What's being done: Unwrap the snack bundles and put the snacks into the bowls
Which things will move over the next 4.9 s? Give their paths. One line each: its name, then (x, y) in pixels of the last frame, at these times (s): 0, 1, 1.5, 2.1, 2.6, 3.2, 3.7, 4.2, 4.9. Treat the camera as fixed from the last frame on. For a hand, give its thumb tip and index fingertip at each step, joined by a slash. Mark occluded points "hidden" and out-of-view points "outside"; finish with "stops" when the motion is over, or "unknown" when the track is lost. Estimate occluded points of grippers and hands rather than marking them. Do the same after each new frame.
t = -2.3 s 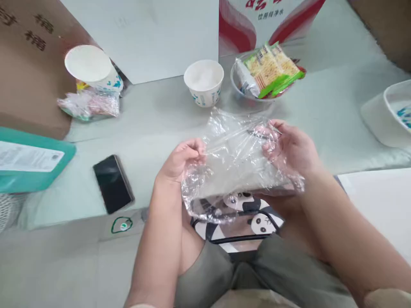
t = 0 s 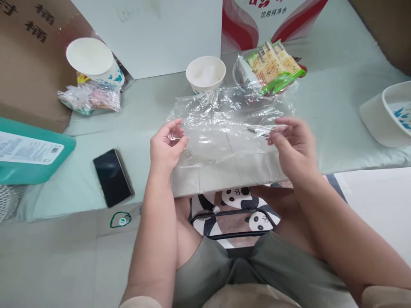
clear plastic wrap sheet: (230, 128) (222, 151) (226, 142) (244, 130) (238, 164) (221, 143) (224, 151) (225, 151) (226, 154)
left hand: (188, 140)/(182, 121) (167, 120)/(166, 129) (176, 119)/(172, 127) (185, 127)/(184, 136) (231, 162)/(229, 162) (221, 138)/(213, 131) (222, 143)/(213, 134) (216, 139)/(204, 126) (216, 144)/(214, 144)
right hand: (271, 133)/(275, 122) (274, 126)/(276, 143) (261, 136)/(270, 134) (280, 128)/(282, 128) (261, 129)/(255, 131) (242, 144)/(248, 118) (243, 144)/(244, 140) (243, 147)/(240, 140) (242, 148)/(241, 141)

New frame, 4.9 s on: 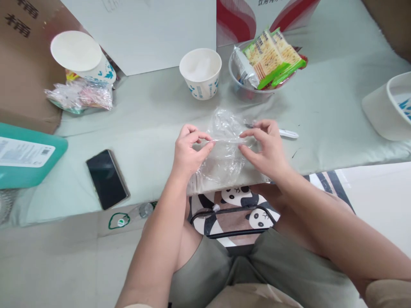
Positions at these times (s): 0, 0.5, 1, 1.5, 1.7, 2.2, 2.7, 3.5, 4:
clear plastic wrap sheet: (223, 152) (222, 167) (223, 142) (228, 148) (232, 153) (228, 162) (230, 161) (226, 149) (190, 55)
left hand: (212, 143)/(211, 143) (224, 159)/(220, 143) (221, 142)/(217, 143) (218, 147)/(213, 136) (215, 143)/(214, 144) (217, 160)/(215, 129) (211, 147)/(216, 132) (226, 155)/(225, 138) (205, 144)/(203, 135)
right hand: (240, 146)/(239, 139) (235, 158)/(240, 161) (241, 136)/(240, 131) (236, 146)/(235, 139) (244, 144)/(242, 147) (242, 145)/(244, 149) (233, 168)/(236, 171) (230, 154)/(234, 141) (202, 46)/(199, 35)

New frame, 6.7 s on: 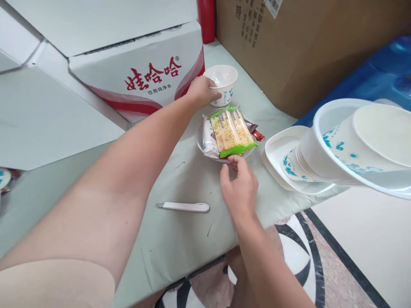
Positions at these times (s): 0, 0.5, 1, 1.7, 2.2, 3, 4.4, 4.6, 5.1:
white paper cup with blue print: (221, 85) (205, 98) stops
clear bowl of cracker packets: (227, 134) (231, 122) (230, 123) (232, 89) (233, 67) (229, 74) stops
right hand: (226, 167)/(226, 160) (213, 169)/(223, 143) (213, 170)/(223, 148) (218, 169)/(225, 153) (215, 169)/(221, 154) (158, 222)/(165, 203) unknown

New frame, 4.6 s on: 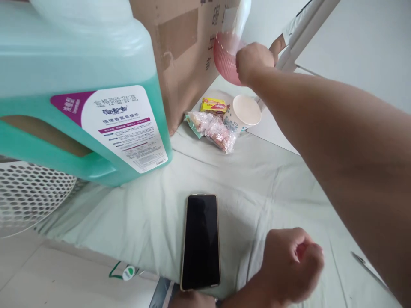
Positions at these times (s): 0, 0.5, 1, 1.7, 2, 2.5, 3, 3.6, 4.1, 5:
pink scalloped plastic bowl: (231, 58) (276, 76) (395, 224) (377, 211) stops
white paper cup with blue leaf print: (244, 115) (244, 115) (244, 115) (244, 115) (244, 115) (250, 114) (317, 184) (321, 180) stops
pink and orange snack packets: (220, 135) (220, 135) (220, 135) (220, 135) (220, 135) (220, 135) (220, 135) (218, 132) (265, 206) (370, 278)
clear plastic snack wrapping: (220, 133) (220, 133) (220, 133) (220, 133) (220, 133) (220, 133) (220, 133) (217, 130) (264, 203) (368, 274)
left hand: (322, 253)/(311, 264) (309, 238)/(306, 262) (348, 244)/(341, 243) (361, 218)/(341, 198) (282, 188)/(274, 170) (236, 181)/(239, 157) (250, 194)/(255, 172) (224, 185)/(242, 196) (261, 201)/(285, 225) (392, 274)/(371, 256)
right hand: (233, 50)/(232, 64) (345, 140)/(322, 132) outside outside (318, 199)/(304, 185) (260, 134)/(251, 132) (328, 207)/(324, 191) (223, 150)/(216, 130) (271, 228)/(264, 204) outside

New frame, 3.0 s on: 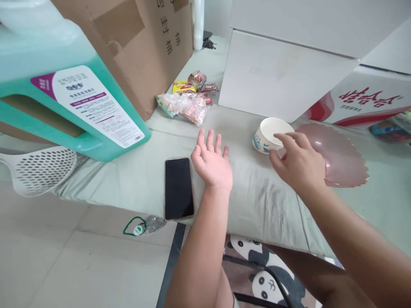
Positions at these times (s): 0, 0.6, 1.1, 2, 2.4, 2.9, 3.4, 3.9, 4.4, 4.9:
pink and orange snack packets: (193, 110) (188, 110) (233, 164) (311, 198) (299, 197) (281, 186) (286, 185) (291, 184) (292, 187) (289, 185)
clear plastic snack wrapping: (193, 108) (187, 109) (231, 162) (310, 196) (298, 196) (281, 184) (286, 184) (291, 183) (292, 185) (289, 183)
white utility knife: (336, 200) (336, 200) (336, 200) (336, 200) (336, 200) (336, 200) (322, 204) (320, 213) (324, 214) (312, 208)
left hand: (196, 144)/(203, 130) (182, 145)/(195, 150) (200, 145)/(217, 158) (318, 188)/(309, 181) (310, 199)/(314, 196) (288, 198)/(294, 188) (293, 194)/(295, 192) (301, 200)/(299, 198) (305, 199)/(296, 196) (300, 194)/(294, 192)
right hand: (272, 149)/(271, 138) (192, 124)/(183, 108) (234, 178)/(229, 161) (342, 218)/(341, 201) (315, 213)/(313, 207) (330, 200)/(323, 198) (325, 208)/(324, 205) (317, 202)/(305, 209) (320, 204)/(307, 211) (306, 207)/(302, 217)

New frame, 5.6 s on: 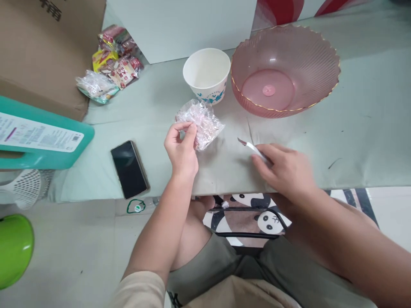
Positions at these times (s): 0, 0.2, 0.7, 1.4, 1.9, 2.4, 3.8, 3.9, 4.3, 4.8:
pink and orange snack packets: (201, 125) (207, 128) (244, 146) (223, 152) (228, 156) (228, 156) (229, 164) (229, 164) (234, 163) (299, 139)
clear plastic snack wrapping: (201, 123) (207, 127) (245, 145) (225, 156) (219, 150) (216, 147) (215, 146) (213, 144) (218, 140) (222, 148)
white utility knife: (257, 152) (271, 149) (287, 160) (287, 160) (287, 160) (287, 160) (287, 160) (287, 160) (287, 160) hidden
left hand: (197, 121)/(192, 127) (205, 126)/(200, 131) (237, 148)/(239, 133) (215, 141)/(212, 131) (187, 122)/(184, 139) (191, 118)/(186, 129) (194, 147)/(203, 131) (193, 147)/(202, 131) (188, 136)/(194, 124) (185, 141)/(189, 119)
right hand: (253, 156)/(254, 158) (270, 153)/(268, 149) (261, 160)/(258, 162) (259, 187)/(254, 189) (274, 158)/(273, 164) (251, 145)/(253, 148) (221, 168)/(232, 145) (225, 168)/(237, 148) (236, 165)/(245, 150) (302, 132)/(317, 125)

